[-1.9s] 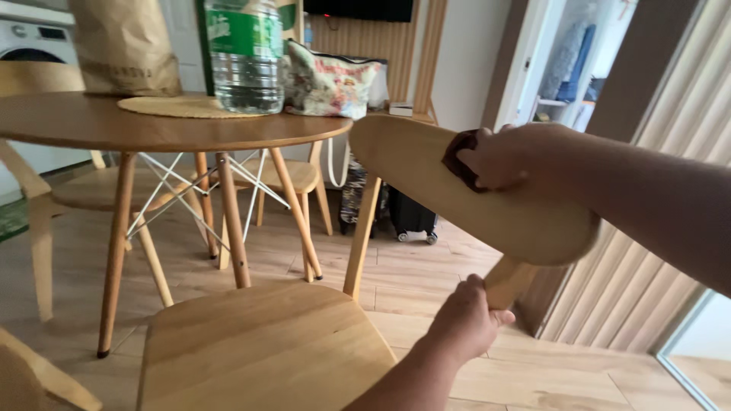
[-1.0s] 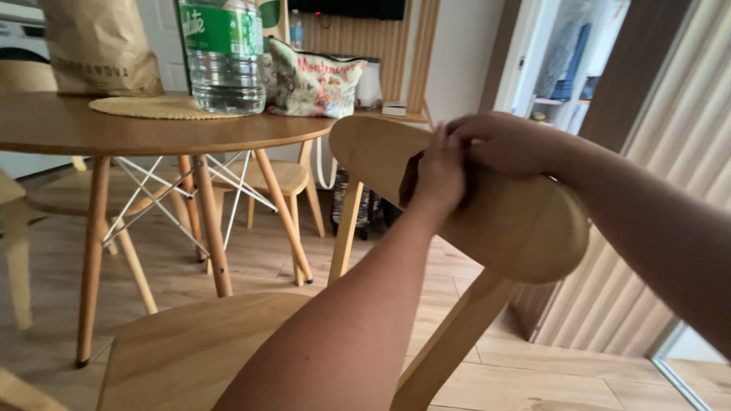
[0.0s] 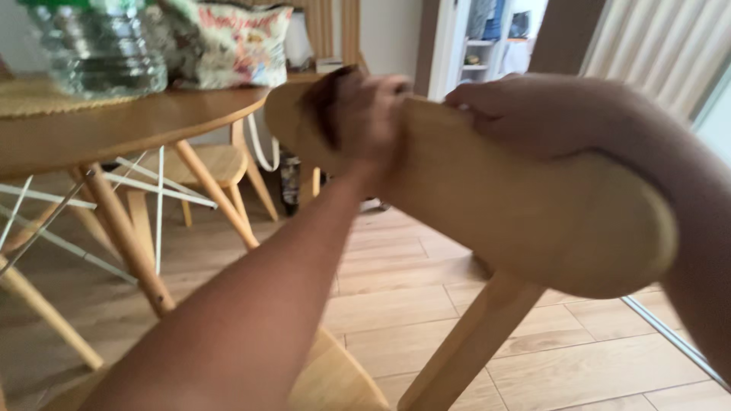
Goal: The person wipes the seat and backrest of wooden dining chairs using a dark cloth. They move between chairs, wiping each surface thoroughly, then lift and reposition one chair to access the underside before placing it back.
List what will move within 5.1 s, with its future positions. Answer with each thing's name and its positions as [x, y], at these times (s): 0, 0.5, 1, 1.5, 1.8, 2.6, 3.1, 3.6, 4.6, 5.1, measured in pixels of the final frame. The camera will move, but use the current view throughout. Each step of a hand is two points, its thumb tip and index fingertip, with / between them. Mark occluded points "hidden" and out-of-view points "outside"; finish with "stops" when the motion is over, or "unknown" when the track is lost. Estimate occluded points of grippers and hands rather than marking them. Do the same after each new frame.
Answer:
dark brown cloth: [335, 105] [373, 159] [378, 156] [316, 213] [411, 248] [454, 376] outside outside outside outside
light wooden dining chair: [326, 377] [326, 377] [326, 377] [326, 377] [326, 377] [326, 377] [326, 377] [326, 377] [326, 377] outside
left hand: [380, 102]/[377, 84] [428, 175]/[416, 135] [434, 184]/[429, 145] [324, 226]/[305, 198] [413, 262]/[414, 241] [483, 388]/[452, 339] outside outside outside outside
right hand: [463, 124]/[444, 109] [475, 130]/[450, 120] [458, 161]/[422, 130] [459, 171]/[433, 164] [470, 129]/[453, 152] [533, 296]/[540, 260] [477, 404]/[457, 321] outside outside [422, 392]/[438, 382]

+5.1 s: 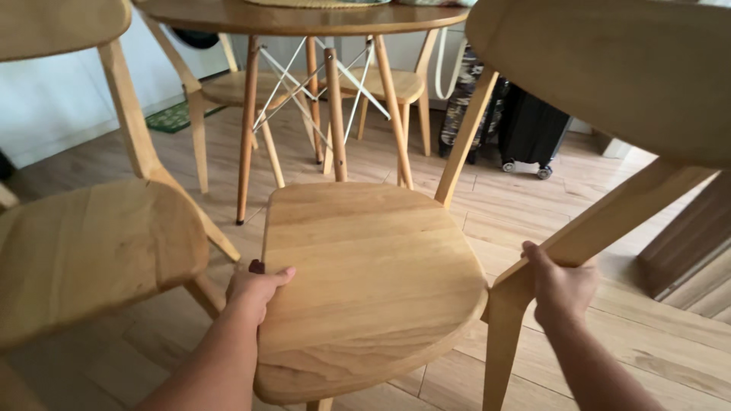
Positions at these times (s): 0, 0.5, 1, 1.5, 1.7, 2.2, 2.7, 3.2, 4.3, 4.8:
dark brown cloth: [256, 268] [203, 329] outside outside outside outside outside outside outside outside
light wooden dining chair: [371, 274] [354, 311] [293, 238] outside outside outside outside outside outside outside
left hand: [291, 271]/[265, 275] [242, 321]/[248, 316] outside/[39, 271] outside outside outside outside outside outside outside
right hand: [527, 243]/[544, 245] [570, 231]/[583, 231] outside outside outside outside outside outside outside [25, 136]/[39, 188]

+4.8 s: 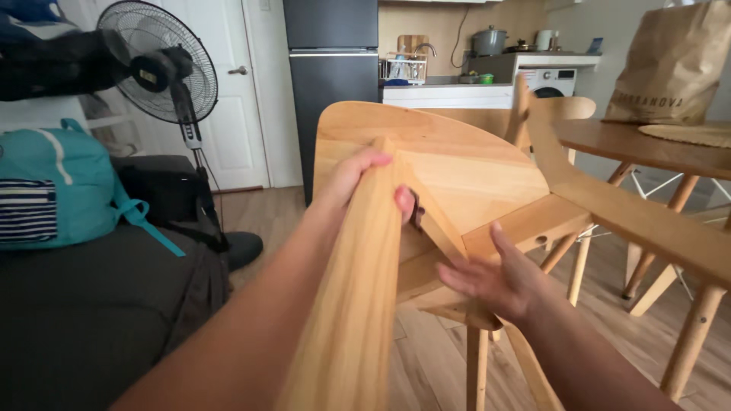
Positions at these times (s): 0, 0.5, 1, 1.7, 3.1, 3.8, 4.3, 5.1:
dark brown cloth: [415, 209] [382, 204] [354, 149] [358, 153] [318, 180] [342, 178] [330, 236] [350, 232]
light wooden dining chair: [445, 211] [431, 205] [430, 202] [443, 221] [431, 233] [449, 231] [431, 237] [433, 227]
left hand: [386, 158]/[410, 170] [356, 152]/[382, 176] [375, 165]/[370, 151] [381, 179]/[387, 182] [335, 206]/[335, 192] [348, 214]/[344, 217] [324, 215]/[317, 242] [340, 205]/[341, 247]
right hand: [494, 229]/[470, 252] [450, 247]/[426, 269] [419, 207]/[393, 204] [579, 368]/[591, 355] [725, 257]/outside outside [652, 316]/[709, 280] [665, 165]/[684, 128]

